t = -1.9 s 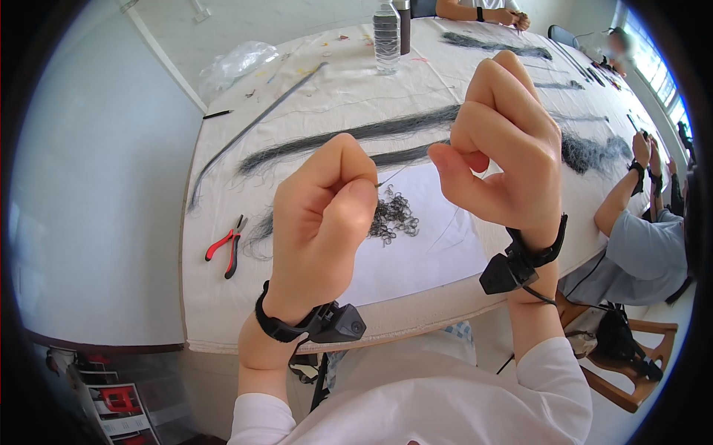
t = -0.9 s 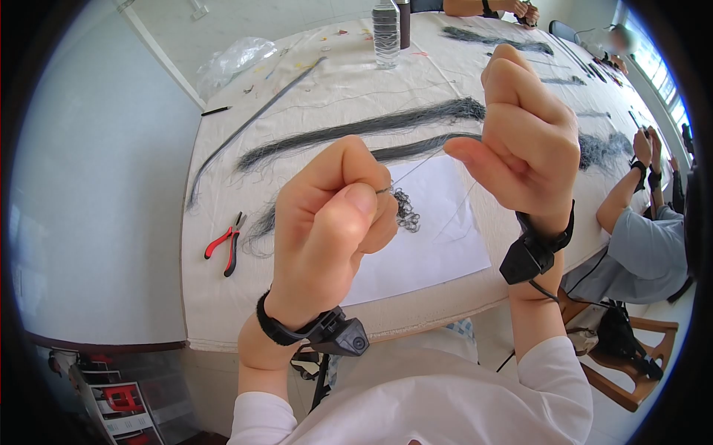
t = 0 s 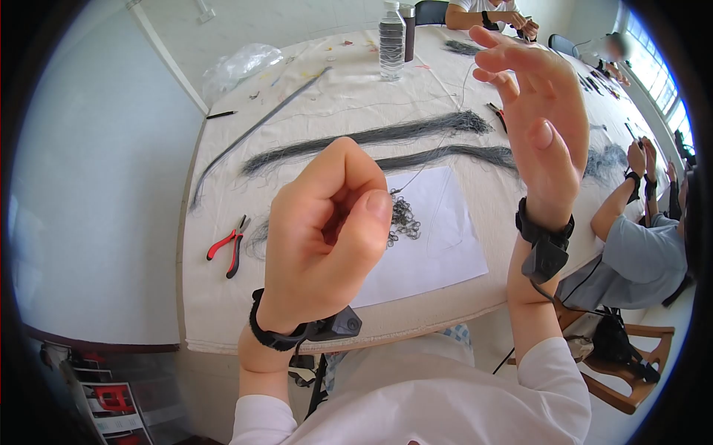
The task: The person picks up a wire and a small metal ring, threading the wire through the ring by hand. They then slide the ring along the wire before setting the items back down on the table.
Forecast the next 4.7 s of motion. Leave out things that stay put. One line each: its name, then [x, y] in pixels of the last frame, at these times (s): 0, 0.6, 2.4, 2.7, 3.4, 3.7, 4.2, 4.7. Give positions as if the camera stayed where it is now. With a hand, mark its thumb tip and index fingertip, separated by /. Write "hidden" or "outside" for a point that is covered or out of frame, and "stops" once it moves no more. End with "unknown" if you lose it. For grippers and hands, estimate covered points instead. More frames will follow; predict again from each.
thin gray wire with metal hook: [423, 168] [420, 184] [452, 132] [472, 106] [386, 126] [377, 128] hidden hidden
left hand: [383, 195]/[368, 214] [388, 198]/[375, 211] [430, 196]/[444, 183] [390, 184]/[395, 196] [272, 146]/[281, 141] [255, 151]/[261, 145] [294, 146]/[297, 147] [330, 158]/[327, 162]
right hand: [541, 140]/[505, 51] [449, 196]/[436, 169] [478, 85]/[463, 86] [527, 63]/[521, 54] [485, 113]/[490, 114] [476, 117]/[482, 117] [428, 116]/[428, 113] [378, 157]/[381, 154]

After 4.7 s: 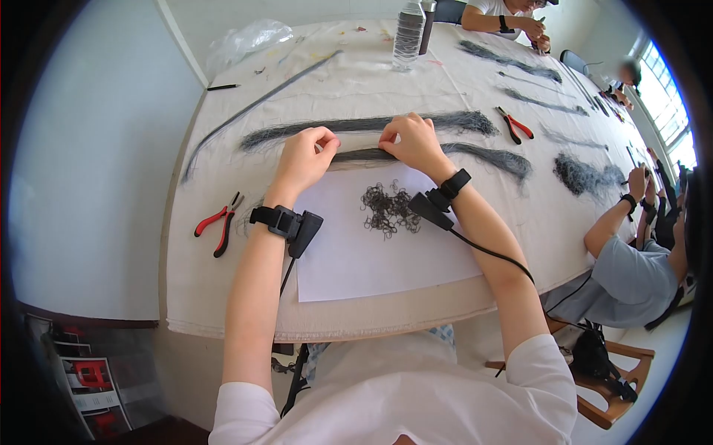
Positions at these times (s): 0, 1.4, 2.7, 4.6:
thin gray wire: hidden [474, 152] [450, 117] [489, 100]
small dark metal hook ring: hidden hidden [445, 105] [393, 117]
left hand: [336, 141]/[332, 145] [367, 209]/[360, 207] [435, 91]/[440, 102] [385, 99]/[384, 115]
right hand: [384, 146]/[387, 143] [541, 139]/[533, 135] [464, 129]/[462, 119] [590, 98]/[585, 91]

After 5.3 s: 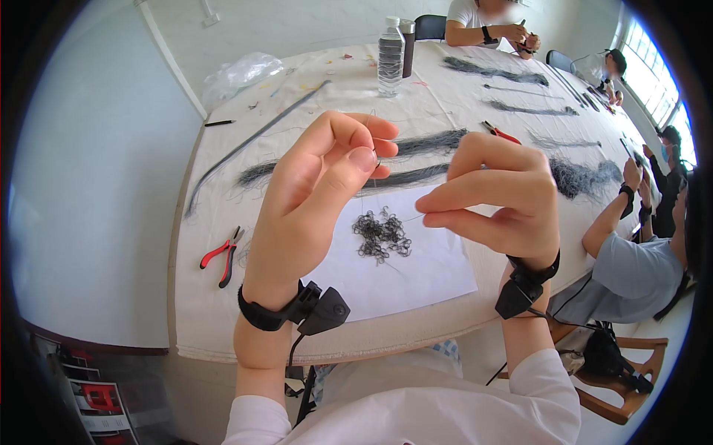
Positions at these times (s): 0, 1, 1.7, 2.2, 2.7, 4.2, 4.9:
thin gray wire: [408, 219] [411, 187] [414, 190] [408, 181] [408, 184] [406, 172] [346, 265]
small dark metal hook ring: [378, 164] hidden [411, 188] [405, 180] [402, 183] [399, 172] [370, 154]
left hand: [372, 148]/[375, 158] [346, 159]/[358, 164] [405, 192]/[404, 199] [396, 186]/[390, 192] [390, 189]/[383, 199] [388, 174]/[384, 182] [358, 156]/[356, 163]
right hand: [435, 223]/[436, 197] [442, 200]/[442, 179] [425, 195]/[428, 184] [421, 183]/[427, 170] [410, 203]/[408, 172] [432, 170]/[433, 168] [351, 253]/[334, 221]

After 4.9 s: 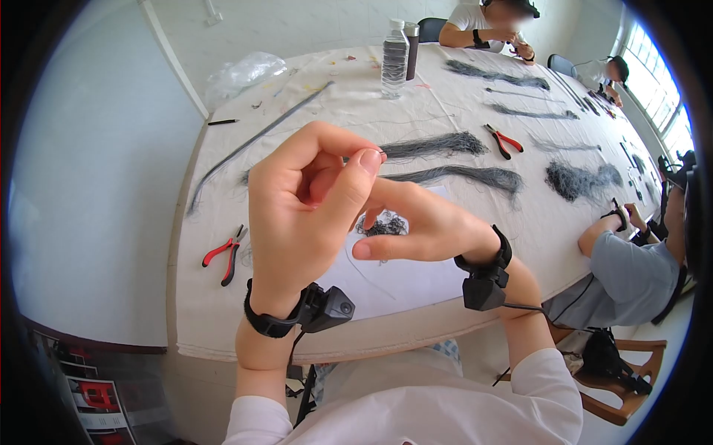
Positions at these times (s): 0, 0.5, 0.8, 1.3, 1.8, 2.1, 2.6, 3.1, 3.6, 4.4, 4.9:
thin gray wire: [354, 261] [378, 121] [378, 124] [450, 202] [439, 197] [450, 211] [462, 226] [430, 214] [438, 188] [441, 213] [430, 221]
small dark metal hook ring: [380, 154] [338, 126] [335, 128] [362, 144] [416, 185] [430, 199] [450, 215] [423, 177] [409, 176] stops
left hand: [369, 155]/[366, 162] [327, 126]/[330, 138] [324, 129]/[330, 141] [350, 145]/[349, 155] [394, 189]/[392, 188] [407, 200]/[407, 199] [427, 217]/[435, 210] [404, 183]/[402, 184] [393, 182]/[391, 184] [396, 184]/[397, 180] [395, 184]/[398, 179]
right hand: [358, 250]/[341, 219] [595, 117]/[578, 146] [643, 141]/[645, 139] [620, 139]/[616, 117] [459, 160]/[460, 131] [488, 150]/[434, 99] [522, 141]/[407, 105] [435, 177]/[415, 165] [456, 161]/[454, 156] [451, 182]/[448, 163] [440, 180]/[431, 166]

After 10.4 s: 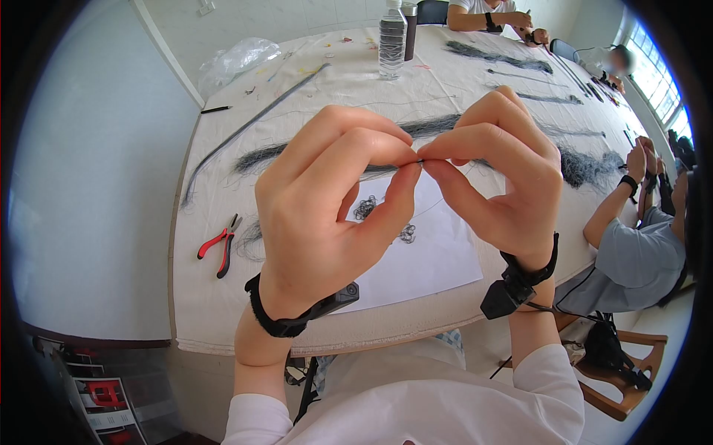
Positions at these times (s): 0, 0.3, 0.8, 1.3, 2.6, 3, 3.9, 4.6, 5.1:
right hand: [443, 167]/[439, 151] [453, 160]/[448, 146] [448, 152]/[447, 143] [441, 161]/[440, 146] [443, 165]/[441, 147] stops

